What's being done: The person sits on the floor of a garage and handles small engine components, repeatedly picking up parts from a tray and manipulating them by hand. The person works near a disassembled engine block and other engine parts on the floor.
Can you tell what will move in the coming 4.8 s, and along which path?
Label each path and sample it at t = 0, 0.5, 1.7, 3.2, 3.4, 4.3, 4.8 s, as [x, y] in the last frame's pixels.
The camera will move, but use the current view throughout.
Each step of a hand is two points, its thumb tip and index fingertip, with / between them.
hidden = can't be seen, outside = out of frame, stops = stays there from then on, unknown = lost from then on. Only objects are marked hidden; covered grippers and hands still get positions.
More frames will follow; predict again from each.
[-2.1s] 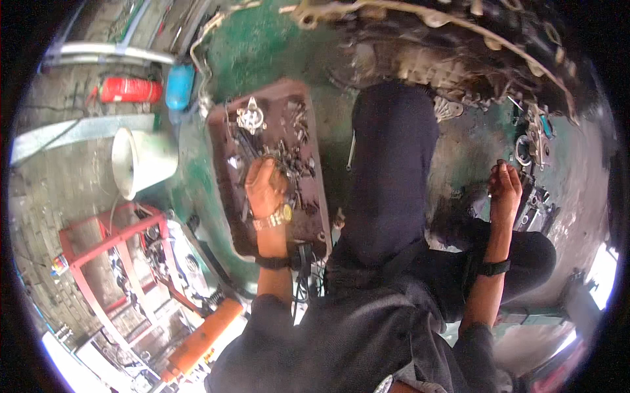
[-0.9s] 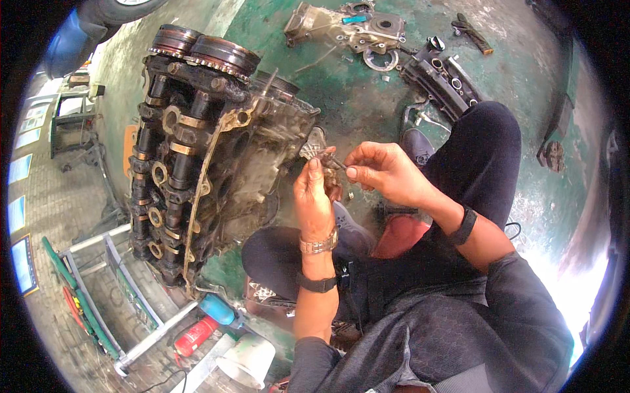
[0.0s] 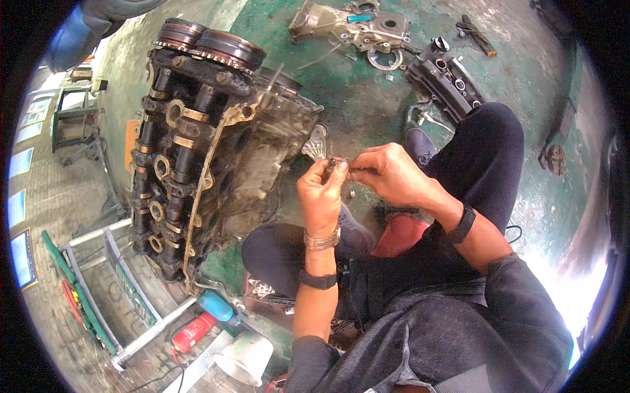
bunch of small metal bolts and parts: [336, 167] [351, 176] [353, 176] [356, 179] [357, 179] [338, 166] [339, 163]
long thin dark bolt: [356, 170] hidden hidden hidden hidden [345, 158] [343, 158]
left hand: [345, 163]/[344, 159] [359, 171]/[354, 171] [361, 178]/[359, 174] [370, 181]/[367, 185] [371, 183]/[369, 185] [341, 166]/[342, 151] [340, 163]/[343, 147]
right hand: [356, 176]/[357, 168] [357, 166]/[371, 161] [361, 174]/[371, 166] [362, 171]/[362, 164] [361, 168]/[361, 162] [353, 168]/[357, 160] [355, 164]/[355, 156]

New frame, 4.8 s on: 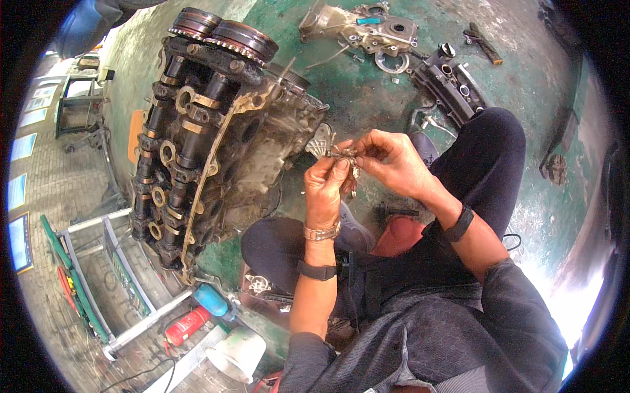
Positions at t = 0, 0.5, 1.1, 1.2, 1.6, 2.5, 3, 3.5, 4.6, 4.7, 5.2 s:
bunch of small metal bolts and parts: [345, 159] [347, 157] [333, 156] [331, 157] [353, 166] [339, 162] [348, 163] [341, 165] [348, 161] [346, 160] [333, 158]
left hand: [345, 159]/[349, 144] [352, 157]/[353, 141] [322, 152]/[325, 143] [316, 152]/[321, 144] [355, 159]/[359, 152] [331, 155]/[340, 154] [337, 153]/[351, 155] [323, 150]/[346, 158] [337, 150]/[350, 163] [331, 149]/[347, 161] [326, 151]/[331, 147]
right hand: [360, 161]/[360, 153] [360, 157]/[363, 153] [366, 141]/[371, 149] [366, 143]/[371, 150] [366, 147]/[372, 147] [359, 167]/[371, 166] [361, 166]/[368, 160] [351, 167]/[357, 183] [357, 157]/[367, 176] [356, 156]/[367, 175] [356, 155]/[360, 162]

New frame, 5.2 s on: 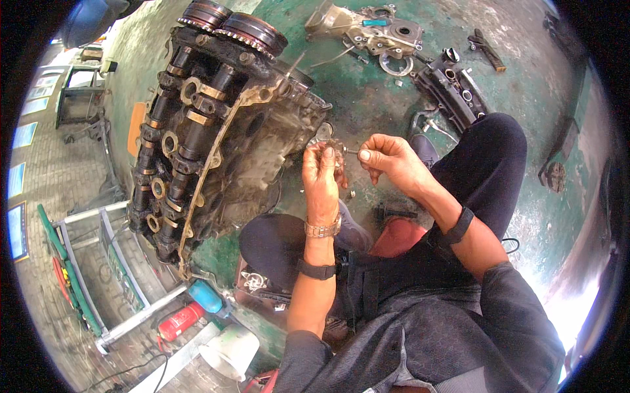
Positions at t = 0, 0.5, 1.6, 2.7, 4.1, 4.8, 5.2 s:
bunch of small metal bolts and parts: [336, 156] [342, 160] [346, 161] [345, 156] [352, 157] [344, 159] [353, 162]
left hand: [329, 149]/[334, 145] [330, 153]/[344, 149] [339, 153]/[348, 156] [337, 150]/[346, 148] [354, 160]/[357, 156] [348, 156]/[341, 143] [349, 153]/[353, 151]

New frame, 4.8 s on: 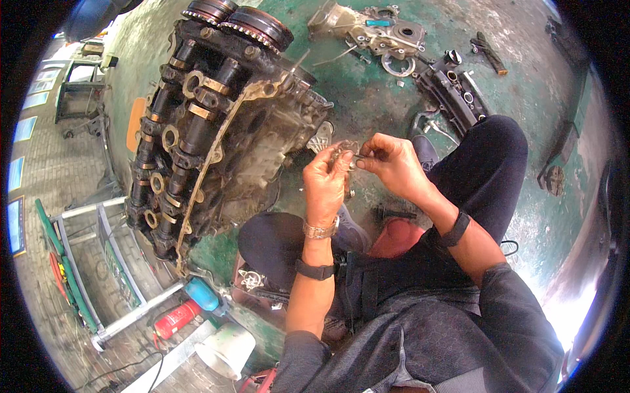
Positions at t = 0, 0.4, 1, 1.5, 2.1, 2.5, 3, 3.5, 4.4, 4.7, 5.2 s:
bunch of small metal bolts and parts: [345, 157] [355, 161] [350, 154] [345, 157] [359, 170] [359, 168] [381, 154] [301, 200] hidden hidden hidden
left hand: [350, 155]/[343, 141] [351, 152]/[355, 150] [334, 147]/[353, 148] [353, 152]/[354, 154] [368, 166]/[361, 171] [373, 165]/[369, 167] [391, 164]/[392, 169] [310, 216]/[312, 208] [330, 271]/[335, 270] [345, 275]/[346, 280] [345, 278]/[345, 280]
right hand: [361, 163]/[371, 155] [361, 157]/[371, 161] [362, 150]/[359, 152] [363, 157]/[369, 148] [364, 161]/[372, 154] [371, 161]/[371, 153] [389, 139]/[385, 137] [398, 106]/[392, 112] [392, 113]/[396, 119] [395, 113]/[399, 118] [394, 118]/[394, 121]

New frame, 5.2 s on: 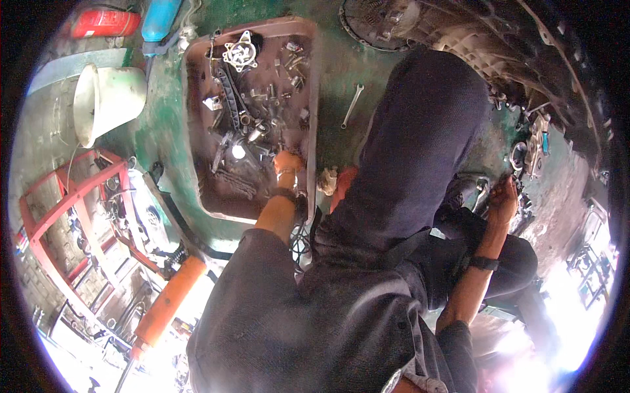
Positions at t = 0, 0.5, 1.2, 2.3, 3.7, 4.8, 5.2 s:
bunch of small metal bolts and parts: hidden [311, 83] [534, 182] [506, 169] [512, 167] [512, 170] [506, 170]
long thin dark bolt: hidden hidden [526, 195] [509, 188] [507, 186] hidden hidden
left hand: [294, 156]/[290, 157] [314, 87]/[316, 82] [537, 187]/[533, 185] [512, 180]/[504, 177] [517, 177]/[513, 172] [516, 178]/[509, 173] [517, 160]/[507, 168]
right hand: [510, 178]/[507, 177] [521, 180]/[515, 179] [525, 198]/[527, 194] [507, 190]/[510, 194] [506, 189]/[506, 190] [512, 177]/[500, 184] [506, 177]/[504, 182]

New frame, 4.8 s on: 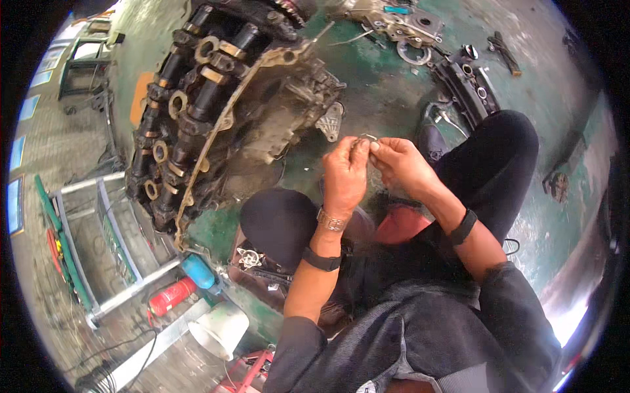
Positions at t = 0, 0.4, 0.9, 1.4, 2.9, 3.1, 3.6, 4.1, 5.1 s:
bunch of small metal bolts and parts: [361, 143] [358, 153] [357, 147] [356, 146] [360, 146] [364, 145] [365, 152] [362, 146] [367, 163]
left hand: [369, 143]/[368, 143] [349, 138]/[362, 145] [344, 139]/[361, 131] [358, 149]/[364, 136] [355, 141]/[365, 141] [362, 145]/[370, 146] [362, 147]/[367, 146] [371, 156]/[370, 143] [377, 166]/[380, 166]
right hand: [370, 145]/[375, 160] [367, 153]/[377, 152] [369, 145]/[370, 148] [374, 152]/[380, 148] [369, 145]/[369, 151] [370, 150]/[375, 155] [371, 156]/[380, 149] [381, 131]/[382, 146] [384, 164]/[379, 157]

